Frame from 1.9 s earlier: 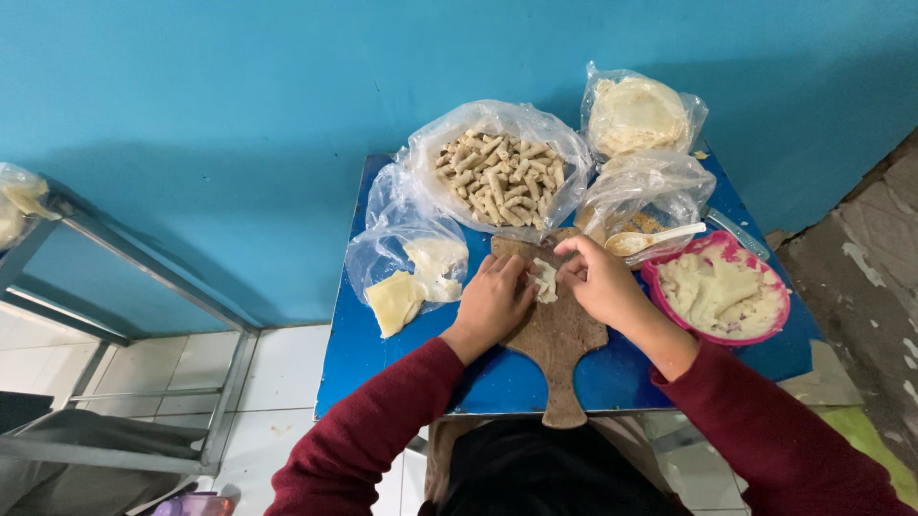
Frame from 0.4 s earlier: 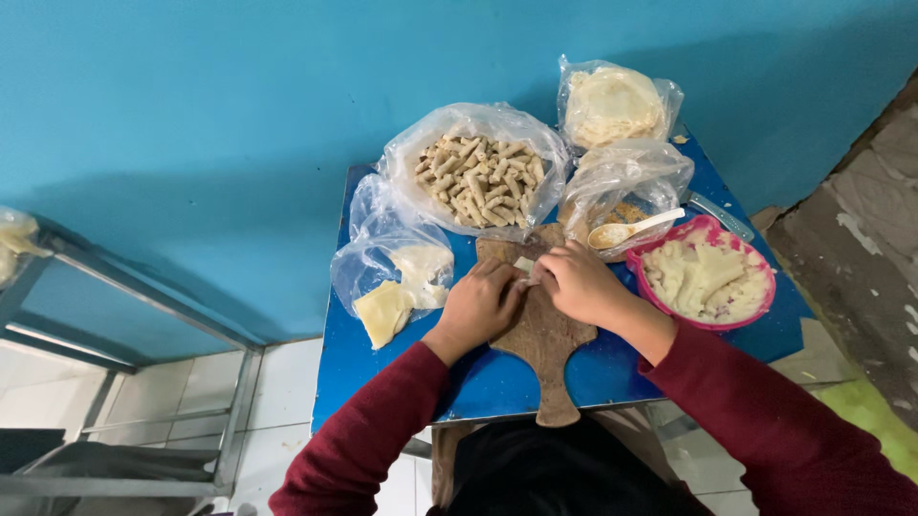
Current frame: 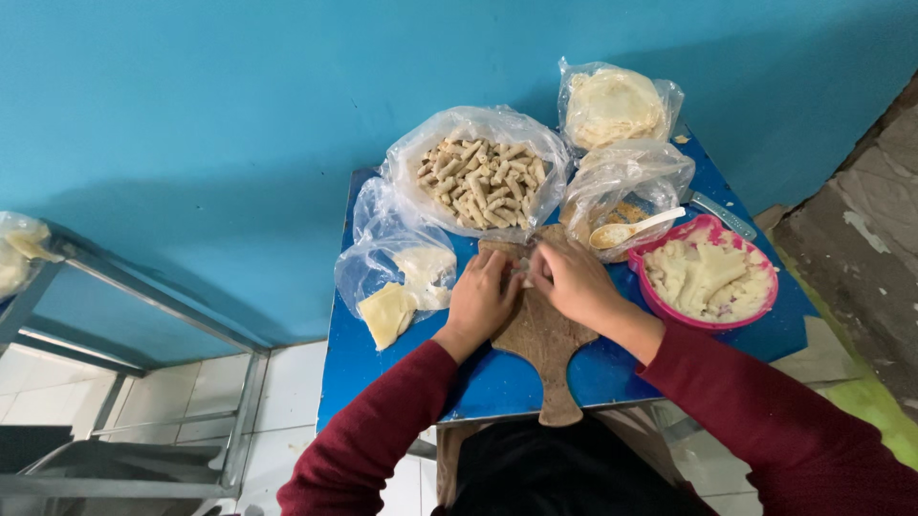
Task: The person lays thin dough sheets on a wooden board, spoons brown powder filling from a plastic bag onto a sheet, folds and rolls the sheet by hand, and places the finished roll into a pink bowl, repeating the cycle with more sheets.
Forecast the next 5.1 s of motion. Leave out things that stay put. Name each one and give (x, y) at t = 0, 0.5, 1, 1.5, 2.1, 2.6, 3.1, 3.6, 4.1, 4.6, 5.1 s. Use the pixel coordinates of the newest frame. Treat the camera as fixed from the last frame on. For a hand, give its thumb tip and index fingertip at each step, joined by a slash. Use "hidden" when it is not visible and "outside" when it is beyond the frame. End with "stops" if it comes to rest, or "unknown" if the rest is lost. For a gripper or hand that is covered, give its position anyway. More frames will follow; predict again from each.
small filled dough roll: (522, 272) (523, 264) (527, 266) (525, 270) (524, 261) (519, 247) (567, 164) hidden hidden hidden (623, 218)
stack of pale yellow dough sheets: (386, 314) (386, 314) (386, 314) (386, 314) (386, 314) (394, 319) (394, 312) (397, 322) (413, 315) (452, 304) (516, 273)
left hand: (519, 275)/(511, 266) (521, 280)/(516, 276) (517, 275)/(517, 267) (511, 270)/(511, 265) (519, 268)/(520, 259) (399, 270)/(412, 254) (404, 289)/(399, 278) (411, 312)/(389, 295) (421, 317)/(398, 304) (460, 289)/(453, 267) (504, 248)/(512, 245)
right hand: (534, 279)/(540, 271) (534, 274)/(534, 271) (537, 266)/(534, 263) (537, 264)/(532, 262) (537, 261)/(533, 255) (525, 252)/(529, 250) (511, 185)/(524, 152) (599, 177)/(592, 180) (619, 226)/(602, 201) (619, 219)/(615, 223) (624, 205)/(621, 202)

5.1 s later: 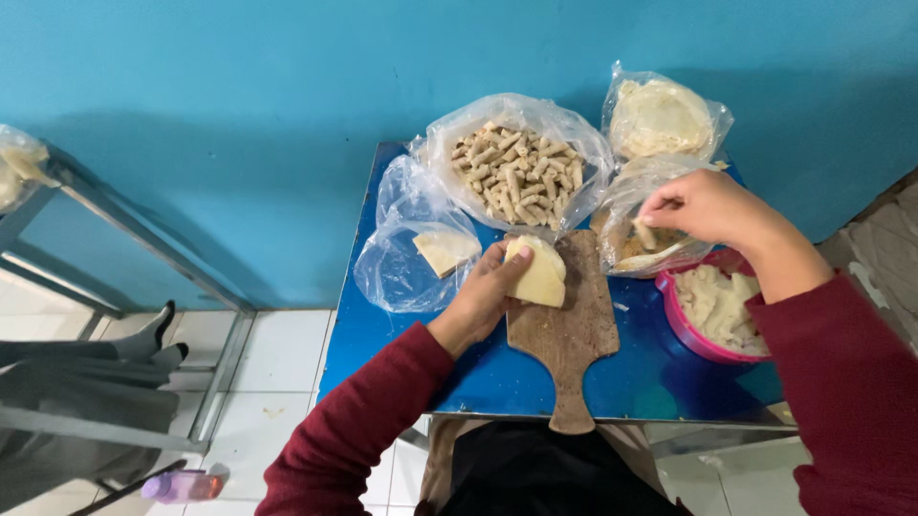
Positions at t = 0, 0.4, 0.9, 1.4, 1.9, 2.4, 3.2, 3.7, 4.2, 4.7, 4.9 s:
stack of pale yellow dough sheets: (536, 272) (529, 266) (525, 256) (489, 273) (431, 268) (415, 282) stops
thin stack of dough sheets: hidden hidden hidden (542, 267) (548, 298) (574, 227) (534, 269) (547, 239) (539, 232) (538, 238) (535, 241)
torn dough sheet piece: hidden hidden hidden (521, 251) (521, 251) (530, 283) (385, 263) stops
left hand: (525, 245)/(531, 243) (496, 241)/(524, 239) (513, 261)/(513, 231) (475, 265)/(494, 243) (414, 272)/(416, 251) (512, 284)/(526, 267) (510, 232)/(546, 241) (523, 249)/(530, 231) (515, 227)/(541, 233) (516, 230)/(546, 237) (524, 237)/(544, 241)
right hand: (648, 221)/(646, 217) (557, 199)/(551, 173) (538, 281)/(529, 244) (550, 266)/(558, 255) (547, 291)/(538, 283) (588, 218)/(581, 209) (543, 257)/(553, 237) (556, 240)/(561, 230) (536, 254)/(545, 237) (541, 247)/(545, 242) (543, 243)/(542, 236)

